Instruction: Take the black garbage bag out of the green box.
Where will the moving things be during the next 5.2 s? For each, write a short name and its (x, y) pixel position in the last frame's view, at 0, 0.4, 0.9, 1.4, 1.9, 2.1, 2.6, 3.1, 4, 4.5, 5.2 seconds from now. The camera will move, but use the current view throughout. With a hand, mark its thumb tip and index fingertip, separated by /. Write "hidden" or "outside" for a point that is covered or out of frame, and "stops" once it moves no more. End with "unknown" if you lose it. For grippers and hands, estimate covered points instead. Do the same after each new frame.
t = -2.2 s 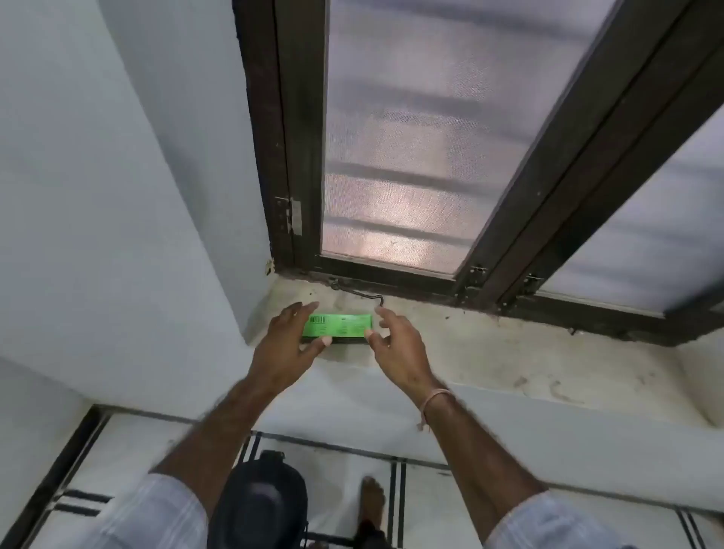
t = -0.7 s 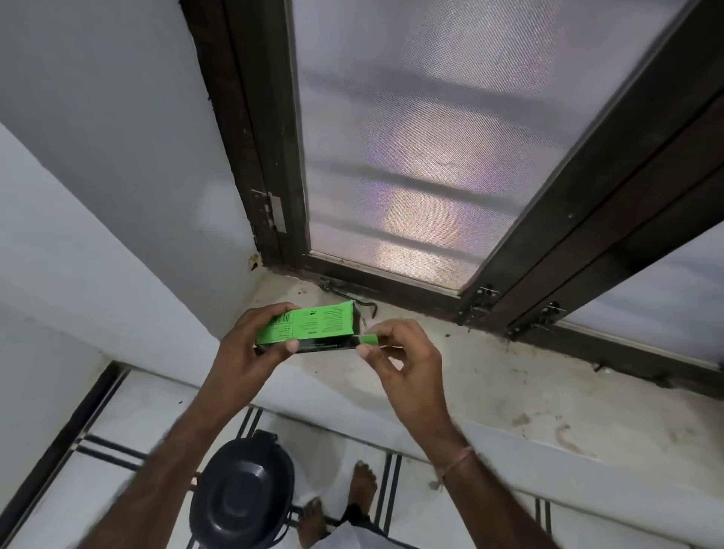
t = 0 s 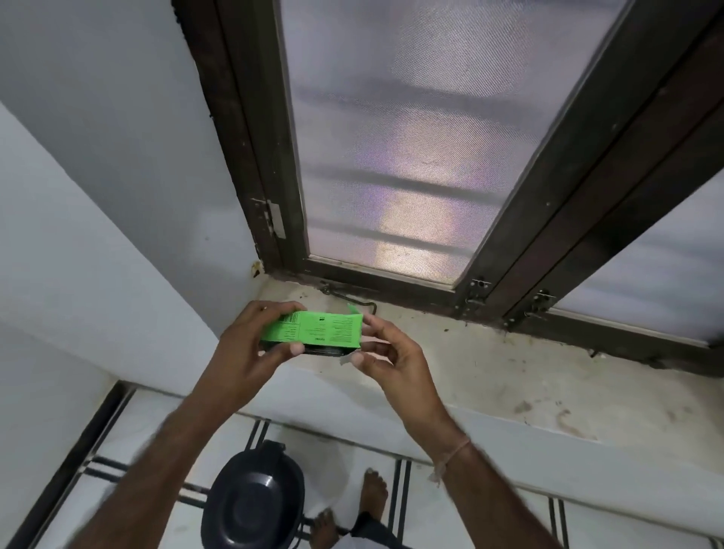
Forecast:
green cardboard box: (313, 332) (341, 298) (318, 323) (310, 321) stops
roll of black garbage bags: hidden hidden (400, 340) (350, 321) (338, 362) (334, 362) (329, 389) (323, 391) (320, 396) stops
black garbage bag: hidden hidden hidden hidden (356, 350) (362, 353) (360, 381) (364, 384) (356, 392) stops
left hand: (300, 344)/(301, 308) (324, 306)/(347, 261) (296, 340)/(311, 302) (340, 317)/(355, 319) (336, 322)/(354, 326) (322, 326)/(351, 328) (322, 330)/(347, 339) (328, 350)/(349, 352) (314, 353)/(345, 352) (306, 352)/(339, 350) (306, 353)/(335, 350)
right hand: (352, 355)/(360, 311) (360, 332)/(357, 306) (406, 351)/(407, 340) (361, 331)/(361, 327) (362, 332)/(356, 344) (383, 331)/(378, 331) (355, 327)/(353, 341) (357, 343)/(359, 358) (337, 350)/(339, 353) (354, 335)/(341, 344) (340, 348)/(341, 355)

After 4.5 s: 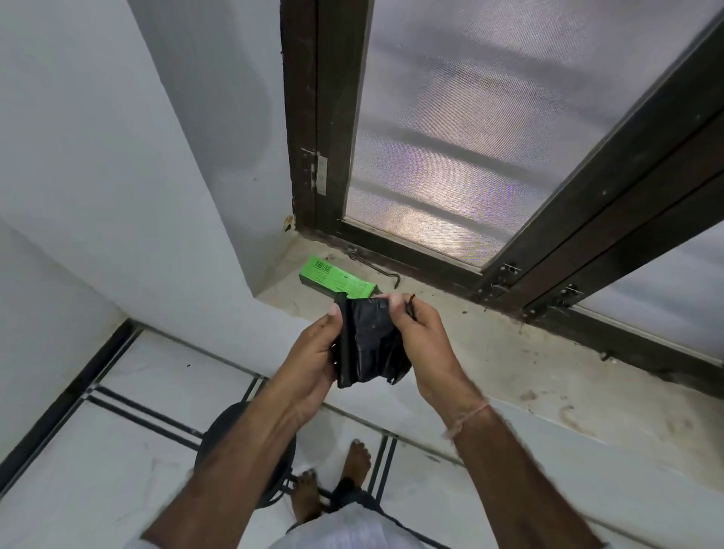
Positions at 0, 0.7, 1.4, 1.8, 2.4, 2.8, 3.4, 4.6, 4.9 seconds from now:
roll of black garbage bags: (344, 342) (341, 345) (331, 340) (335, 341) (345, 347) (344, 349) (347, 341) (373, 313) (406, 303)
black garbage bag: (379, 341) (377, 346) (373, 340) (377, 343) (382, 349) (381, 352) (381, 354) (411, 373) (440, 367)
left hand: (338, 305)/(367, 309) (337, 305)/(363, 308) (332, 305)/(360, 310) (328, 309)/(357, 311) (345, 313)/(365, 320) (347, 316)/(364, 319) (341, 310)/(350, 313) (352, 296)/(348, 293) (347, 302)/(343, 262)
right hand: (386, 296)/(372, 302) (370, 305)/(369, 313) (385, 301)/(371, 304) (380, 310)/(380, 316) (367, 315)/(370, 318) (366, 315)/(368, 316) (376, 312)/(375, 311) (397, 315)/(392, 308) (438, 310)/(431, 305)

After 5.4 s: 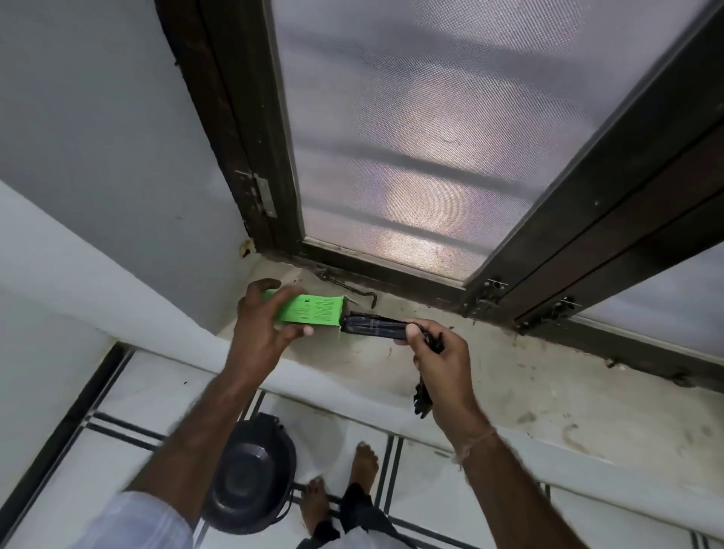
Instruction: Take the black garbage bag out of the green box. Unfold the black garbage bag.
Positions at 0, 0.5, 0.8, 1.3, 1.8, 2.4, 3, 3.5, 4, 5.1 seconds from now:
green cardboard box: (305, 309) (314, 325) (303, 324) (305, 330) (305, 343) (314, 341) (307, 322) stops
roll of black garbage bags: (379, 327) (363, 326) hidden hidden hidden hidden hidden hidden hidden hidden
black garbage bag: (424, 391) (392, 383) (394, 359) (398, 389) (393, 382) (380, 380) (370, 383) (258, 434) outside outside
left hand: (314, 327)/(308, 293) (322, 345)/(313, 308) (312, 342)/(299, 309) (309, 353)/(299, 313) (310, 365)/(304, 322) (320, 361)/(313, 322) (321, 354)/(289, 300) (251, 385)/(254, 394) outside outside
right hand: (411, 327)/(405, 320) (376, 318)/(369, 315) (366, 332)/(371, 310) (385, 324)/(378, 320) (350, 346)/(355, 339) (358, 335)/(361, 331) (357, 334)/(351, 336) (261, 353)/(230, 377) outside outside

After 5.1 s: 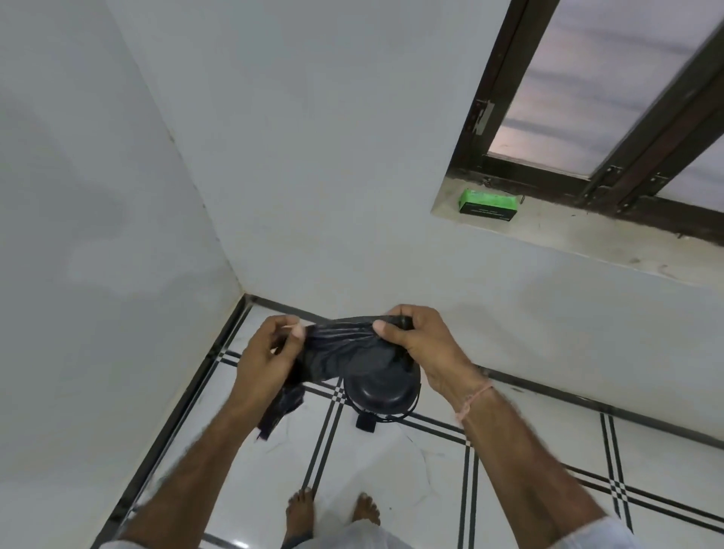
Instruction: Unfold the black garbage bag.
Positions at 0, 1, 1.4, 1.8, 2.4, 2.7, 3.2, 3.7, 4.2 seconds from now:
black garbage bag: (339, 352) (315, 385) (318, 407) (334, 368) (348, 374) (348, 384) (346, 365) (341, 356) (335, 353)
left hand: (301, 323)/(306, 323) (319, 312)/(321, 325) (324, 320)/(328, 330) (283, 316)/(308, 328) (347, 340)/(354, 353) (350, 356)/(361, 362) (338, 328)/(351, 340) (287, 325)/(310, 335) (290, 310)/(315, 328)
right hand: (372, 326)/(376, 327) (336, 340)/(337, 347) (331, 327)/(332, 332) (394, 319)/(380, 329) (372, 280)/(365, 314) (364, 288)/(361, 321) (342, 334)/(342, 344) (395, 353)/(386, 338) (390, 330)/(382, 329)

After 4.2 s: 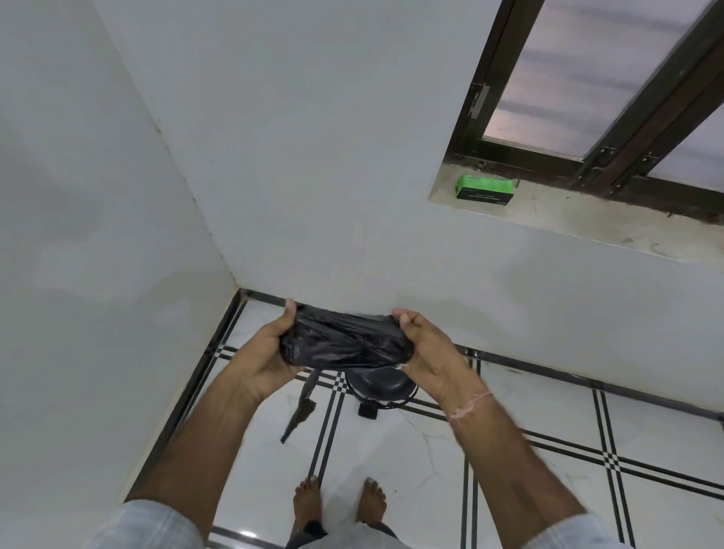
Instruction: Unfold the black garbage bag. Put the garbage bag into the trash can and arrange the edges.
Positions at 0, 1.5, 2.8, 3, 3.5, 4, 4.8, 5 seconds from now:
black garbage bag: (345, 342) (351, 342) (329, 368) (325, 338) (317, 318) (346, 308) (381, 343) (382, 359)
left hand: (298, 301)/(325, 318) (256, 332)/(279, 338) (273, 333)/(280, 348) (246, 313)/(259, 328) (259, 282)/(277, 292) (288, 285)/(304, 296) (346, 328)/(355, 333) (359, 337)/(365, 341)
right hand: (398, 317)/(390, 317) (442, 294)/(432, 291) (397, 311)/(370, 346) (441, 288)/(400, 302) (395, 273)/(370, 286) (399, 263)/(382, 282) (428, 334)/(412, 337) (407, 340)/(395, 345)

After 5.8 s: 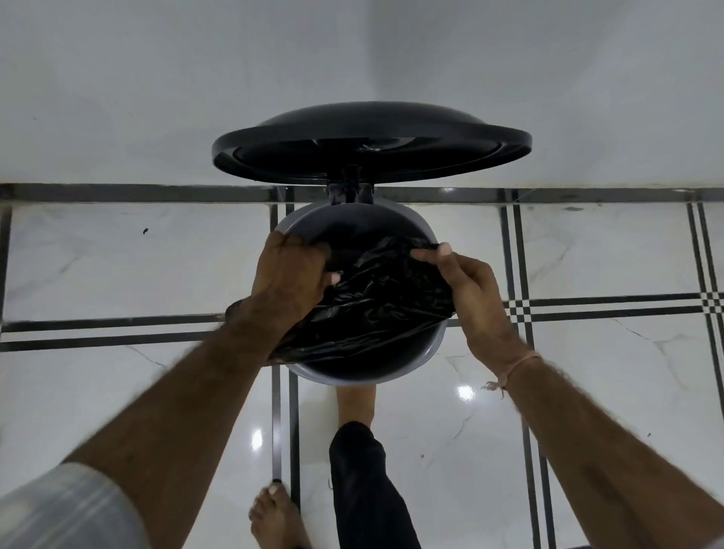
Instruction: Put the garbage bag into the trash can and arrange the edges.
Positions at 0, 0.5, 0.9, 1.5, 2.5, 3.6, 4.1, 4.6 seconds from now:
black garbage bag: (369, 301) (365, 281) (358, 285) (356, 268) (356, 284) (357, 288) (356, 297) (352, 293)
left hand: (334, 257)/(323, 241) (309, 228)/(325, 236) (290, 228)/(295, 254) (290, 206)/(284, 230) (280, 332)/(282, 337) (283, 356)/(286, 359) (288, 365)/(294, 367) (289, 360)/(294, 363)
right hand: (442, 248)/(414, 259) (410, 230)/(415, 210) (426, 217)/(416, 215) (452, 201)/(421, 240) (447, 312)/(449, 315) (411, 345)/(407, 353) (393, 366)/(389, 388) (393, 369)/(394, 365)

